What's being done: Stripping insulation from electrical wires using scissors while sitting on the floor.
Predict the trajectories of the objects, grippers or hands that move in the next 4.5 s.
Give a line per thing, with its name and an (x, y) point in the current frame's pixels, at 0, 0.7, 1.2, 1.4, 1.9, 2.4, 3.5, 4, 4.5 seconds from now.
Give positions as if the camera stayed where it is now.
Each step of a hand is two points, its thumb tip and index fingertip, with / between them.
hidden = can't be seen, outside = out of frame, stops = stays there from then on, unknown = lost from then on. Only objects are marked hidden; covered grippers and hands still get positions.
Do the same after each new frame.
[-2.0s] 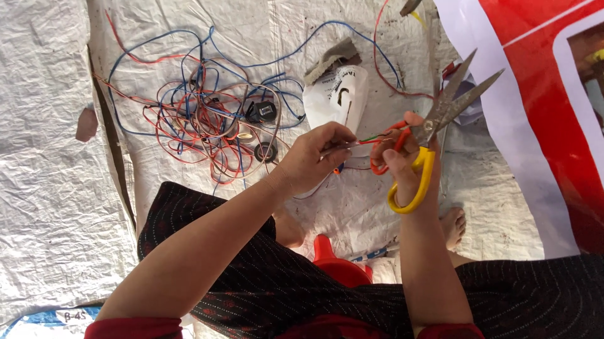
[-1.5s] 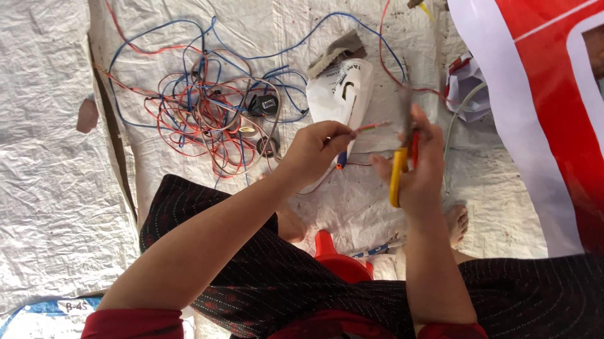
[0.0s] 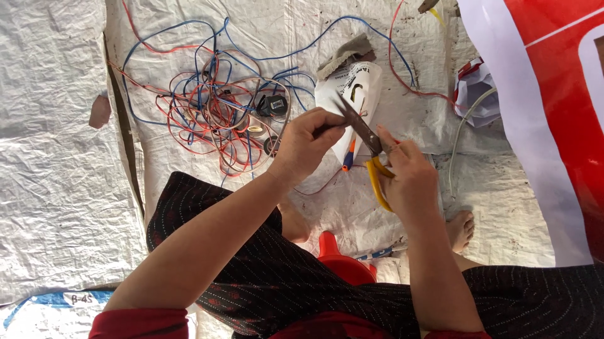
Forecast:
scissors with red and yellow handles: (376, 149) (432, 122) (428, 124) (432, 122) (436, 126) (451, 127) (480, 133) (443, 156) (396, 148)
grey cable with coloured inner wires: (330, 127) (346, 151) (343, 165) (346, 165) (353, 162) (368, 152) (378, 147) (381, 118) (358, 120)
left hand: (342, 130)/(343, 128) (243, 156)/(221, 122) (200, 223)/(214, 210) (233, 296)/(228, 287) (255, 233)/(230, 204) (246, 234)/(213, 202) (344, 198)/(356, 158) (367, 128)/(381, 117) (357, 126)/(374, 117)
right hand: (369, 168)/(376, 131) (396, 143)/(415, 115) (396, 140)/(407, 122) (402, 144)/(415, 113) (403, 148)/(421, 117) (413, 144)/(436, 115) (440, 141)/(466, 119) (413, 171)/(472, 125) (379, 174)/(406, 131)

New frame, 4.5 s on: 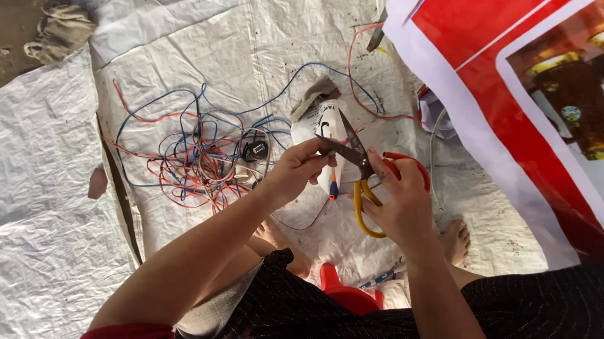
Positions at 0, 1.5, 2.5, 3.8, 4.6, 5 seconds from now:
scissors with red and yellow handles: (366, 169) (397, 162) (391, 185) (351, 190) (350, 181) (347, 185)
grey cable with coloured inner wires: (326, 152) (340, 153) (340, 167) (320, 176) (321, 178) (315, 178)
left hand: (326, 157)/(339, 146) (324, 161)/(341, 151) (344, 166)/(340, 174) (332, 192)/(336, 182) (326, 192)/(331, 181) (322, 192)/(328, 183)
right hand: (359, 195)/(369, 153) (392, 153)/(387, 149) (357, 186)/(381, 163) (334, 221)/(333, 167) (334, 222)/(341, 152) (333, 226)/(339, 157)

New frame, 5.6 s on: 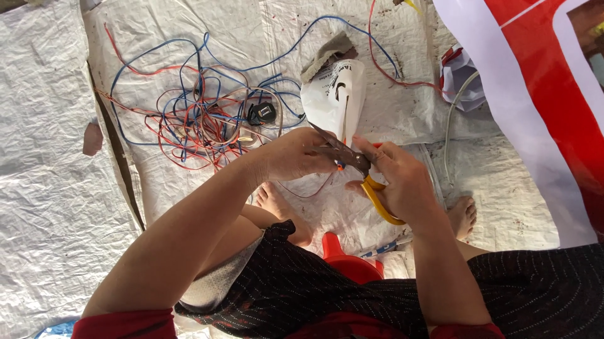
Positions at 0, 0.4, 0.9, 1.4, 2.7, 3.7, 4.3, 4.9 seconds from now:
scissors with red and yellow handles: (363, 166) (379, 161) (354, 162) (364, 173) (433, 133) (421, 133) (422, 133) (413, 132)
grey cable with coloured inner wires: (330, 156) (329, 149) (328, 146) (329, 146) (363, 158) (359, 154) (357, 155) (363, 161)
left hand: (332, 168)/(343, 156) (335, 159)/(342, 157) (333, 154)/(339, 152) (336, 157)/(333, 152) (353, 159)/(363, 162) (360, 153)/(363, 150) (360, 153)/(363, 152) (362, 166)/(361, 164)
right hand: (344, 186)/(360, 156) (344, 192)/(377, 119) (329, 199)/(356, 131) (348, 175)/(356, 138) (392, 152)/(419, 110) (378, 154)/(403, 120) (391, 145)/(414, 115) (379, 149)/(402, 115)

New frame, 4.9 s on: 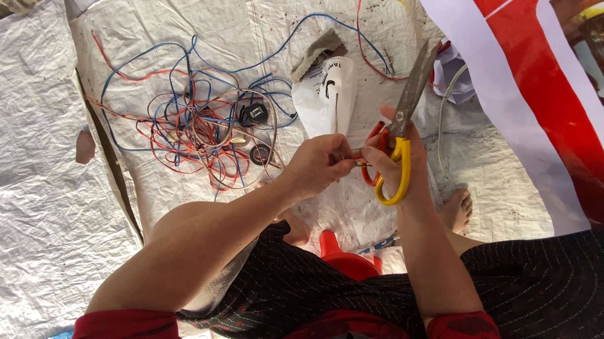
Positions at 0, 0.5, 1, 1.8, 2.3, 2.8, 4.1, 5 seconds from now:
scissors with red and yellow handles: (399, 128) (431, 122) (402, 129) (349, 145) (340, 147) (346, 145) (347, 141) (354, 140)
grey cable with coloured inner wires: (351, 159) (340, 151) (347, 158) (310, 124) (309, 120) (315, 127) stops
left hand: (350, 164)/(349, 162) (341, 156)/(341, 153) (348, 164)/(345, 159) (316, 120)/(319, 116) (313, 119)/(321, 111) (331, 129)/(327, 115) (329, 131)/(323, 129) (324, 128)/(328, 121)
right hand: (367, 147)/(388, 112) (396, 135)/(418, 108) (371, 147)/(390, 115) (347, 180)/(355, 134) (332, 177)/(349, 137) (333, 174)/(354, 129) (340, 172)/(351, 128) (348, 166)/(360, 123)

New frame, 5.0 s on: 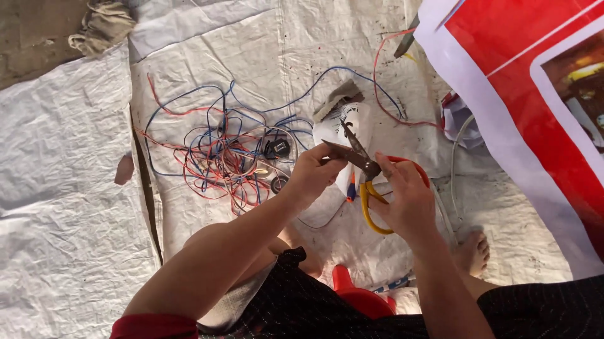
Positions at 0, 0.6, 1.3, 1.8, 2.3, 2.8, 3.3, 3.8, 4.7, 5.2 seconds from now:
scissors with red and yellow handles: (372, 170) (369, 174) (367, 175) (367, 175) (369, 174) (386, 174) (401, 170) (398, 181) (404, 190) (403, 187)
grey cable with coloured inner wires: (334, 159) (337, 159) (340, 155) (340, 155) (341, 156) (353, 156) (364, 187) (365, 186) (362, 180) (361, 178)
left hand: (345, 158)/(349, 153) (340, 154)/(346, 147) (349, 160)/(349, 149) (348, 160)/(348, 152) (347, 157)/(348, 153) (346, 162)/(353, 153) (359, 188)/(366, 187) (359, 184)/(364, 186) (358, 181)/(364, 175) (361, 180)/(367, 175)
right hand: (366, 195)/(377, 156) (360, 206)/(377, 154) (351, 203)/(373, 159) (351, 203)/(373, 159) (351, 200)/(376, 158) (371, 192)/(388, 156) (378, 188)/(393, 159) (375, 192)/(395, 163) (374, 194)/(399, 172) (373, 192)/(399, 174)

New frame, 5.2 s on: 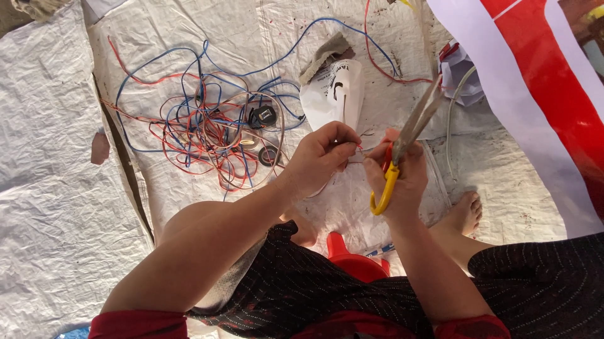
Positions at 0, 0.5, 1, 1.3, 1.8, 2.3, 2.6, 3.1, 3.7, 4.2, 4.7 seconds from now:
scissors with red and yellow handles: (397, 153) (386, 156) (369, 150) (364, 150) (362, 154) (359, 155) (359, 151) (368, 161) (396, 151) (396, 144) (461, 117)
grey cable with coloured inner wires: (351, 146) (350, 147) (333, 140) (331, 141) (332, 140) (334, 138) (333, 140) (349, 142) (348, 148) (356, 152) (338, 147)
left hand: (351, 149)/(358, 142) (351, 146)/(357, 140) (339, 130)/(341, 122) (340, 131)/(339, 126) (338, 132)/(336, 127) (340, 131)/(338, 127) (342, 134)/(340, 128) (349, 144)/(348, 138) (348, 147)/(350, 139) (357, 158)/(360, 150) (337, 150)/(341, 148)
right hand: (365, 161)/(394, 140) (356, 164)/(384, 136) (350, 179)/(370, 120) (346, 180)/(368, 120) (342, 172)/(360, 127) (343, 170)/(358, 134) (333, 173)/(364, 123) (347, 165)/(373, 130) (358, 162)/(393, 120) (363, 156)/(386, 128) (419, 136)/(445, 102)

